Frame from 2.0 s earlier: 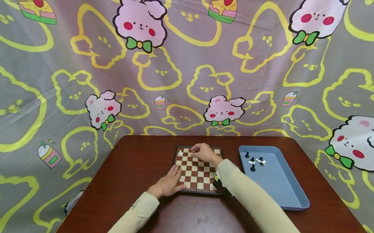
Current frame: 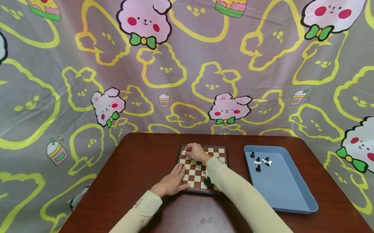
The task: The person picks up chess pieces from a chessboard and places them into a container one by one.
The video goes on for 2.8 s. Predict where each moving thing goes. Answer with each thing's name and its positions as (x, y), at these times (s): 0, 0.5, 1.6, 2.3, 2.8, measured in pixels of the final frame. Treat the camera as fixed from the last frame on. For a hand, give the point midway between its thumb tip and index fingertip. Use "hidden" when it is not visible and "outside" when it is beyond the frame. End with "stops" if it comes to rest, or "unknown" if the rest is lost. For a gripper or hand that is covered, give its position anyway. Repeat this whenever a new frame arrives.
white chess pawn: (184, 153) (190, 153) (222, 151) (257, 157) (267, 163)
right hand: (184, 153) (189, 153) (222, 150) (257, 155) (267, 162)

